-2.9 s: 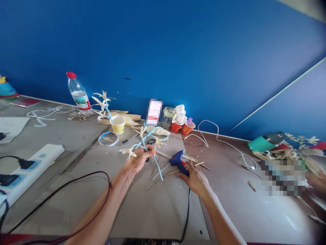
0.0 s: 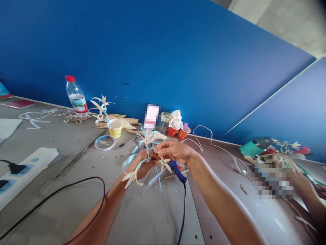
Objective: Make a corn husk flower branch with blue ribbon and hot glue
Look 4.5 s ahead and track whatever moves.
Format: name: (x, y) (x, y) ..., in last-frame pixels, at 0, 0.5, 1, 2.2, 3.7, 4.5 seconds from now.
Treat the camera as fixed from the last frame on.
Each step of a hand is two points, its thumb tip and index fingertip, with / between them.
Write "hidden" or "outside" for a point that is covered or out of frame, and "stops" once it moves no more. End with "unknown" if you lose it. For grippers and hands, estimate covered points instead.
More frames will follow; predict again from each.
corn husk flower branch: (148, 157) (147, 157) (147, 155) (137, 149) (136, 148) (144, 157)
blue hot glue gun: (177, 170) (177, 170) (177, 170) (176, 170) (184, 167) (185, 161)
light blue ribbon: (158, 177) (160, 175) (161, 177) (146, 138) (147, 139) (150, 191)
right hand: (158, 153)/(160, 153) (166, 143)/(162, 152) (164, 156)/(165, 160) (172, 161)/(171, 160) (178, 178)/(176, 166) (176, 171)/(173, 168)

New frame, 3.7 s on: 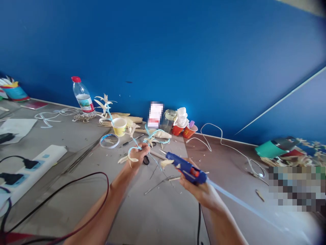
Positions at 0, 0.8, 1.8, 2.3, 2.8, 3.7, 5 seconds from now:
corn husk flower branch: (139, 147) (145, 157) (144, 149) (144, 149) (144, 149) (143, 149) (147, 151)
blue hot glue gun: (187, 169) (189, 163) (177, 175) (174, 175) (170, 175) hidden (186, 171)
light blue ribbon: (150, 137) (150, 193) (151, 140) (150, 140) (150, 140) (149, 139) (140, 147)
left hand: (150, 148)/(149, 148) (155, 167)/(155, 169) (155, 154)/(154, 156) (155, 154)/(154, 155) (155, 155)/(154, 155) (154, 154)/(153, 156) (160, 158)/(157, 160)
right hand: (181, 180)/(179, 167) (179, 172)/(177, 169) (173, 183)/(173, 181) unknown

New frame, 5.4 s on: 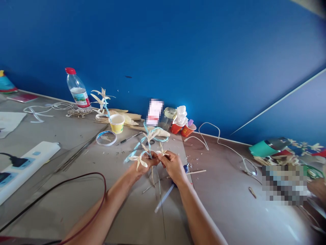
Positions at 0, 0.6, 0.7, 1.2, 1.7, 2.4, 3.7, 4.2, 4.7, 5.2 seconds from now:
light blue ribbon: (133, 151) (133, 152) (133, 152) (155, 178) (164, 174) (168, 175) (166, 167) (159, 153) (155, 150) (159, 154)
right hand: (158, 155)/(160, 160) (157, 155)/(162, 160) (157, 155)/(162, 160) (160, 156)/(161, 158) (161, 160)/(160, 161) (164, 161)/(161, 161) (164, 161)/(160, 160) (164, 156)/(161, 153) (179, 152)/(166, 147) (162, 157)/(161, 160)

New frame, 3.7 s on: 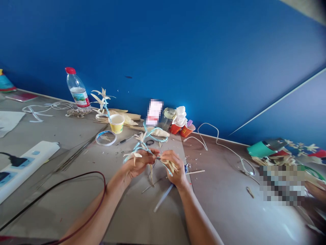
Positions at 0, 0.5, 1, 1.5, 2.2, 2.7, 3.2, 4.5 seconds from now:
corn husk flower branch: (150, 152) (154, 150) (150, 146) (152, 148) (152, 148) (151, 148) (156, 144) (163, 148)
light blue ribbon: (166, 167) (159, 153) (155, 150) (158, 154) (156, 165) (158, 155) (145, 142) (139, 148)
left hand: (157, 158)/(158, 154) (161, 153)/(158, 153) (153, 150)/(152, 149) (157, 155)/(156, 155) (158, 157)/(163, 153) (155, 156)/(160, 151) (157, 156)/(161, 148) (161, 162)/(169, 159)
right hand: (164, 161)/(160, 160) (163, 156)/(161, 153) (178, 152)/(166, 147) (162, 157)/(161, 160) (170, 153)/(161, 157) (178, 147)/(167, 147) (181, 153)/(178, 145) (174, 149)/(169, 143)

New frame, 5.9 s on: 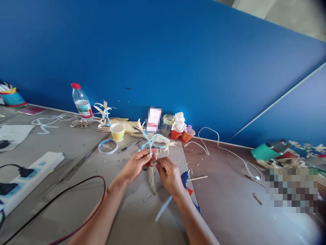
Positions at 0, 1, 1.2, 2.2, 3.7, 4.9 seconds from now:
corn husk flower branch: (152, 146) (184, 140) (185, 142) (157, 151) stops
light blue ribbon: (146, 144) (154, 139) (154, 139) (148, 145) (149, 141) (147, 142)
left hand: (151, 155)/(157, 150) (149, 150)/(148, 153) (150, 153)/(150, 156) (153, 157)/(155, 160) (152, 154)/(153, 151) (138, 145)/(139, 151)
right hand: (159, 164)/(154, 160) (174, 154)/(170, 154) (175, 154)/(171, 154) (157, 167)/(153, 170) stops

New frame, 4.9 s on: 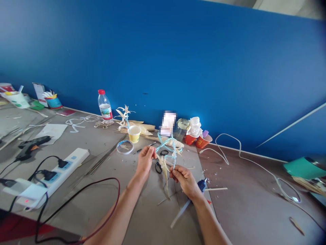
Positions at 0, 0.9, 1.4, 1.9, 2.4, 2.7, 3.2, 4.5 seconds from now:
left hand: (155, 147)/(155, 153) (158, 152)/(158, 150) (158, 151)/(157, 154) (158, 155)/(160, 156) (157, 152)/(160, 150) (162, 154)/(163, 151) (167, 156)/(168, 160) (171, 160)/(172, 164)
right hand: (172, 169)/(169, 172) (172, 171)/(168, 173) (172, 170)/(168, 172) (172, 170)/(169, 172) (172, 170)/(169, 172) (172, 170)/(169, 171) (175, 169)/(173, 165) (174, 167)/(177, 173)

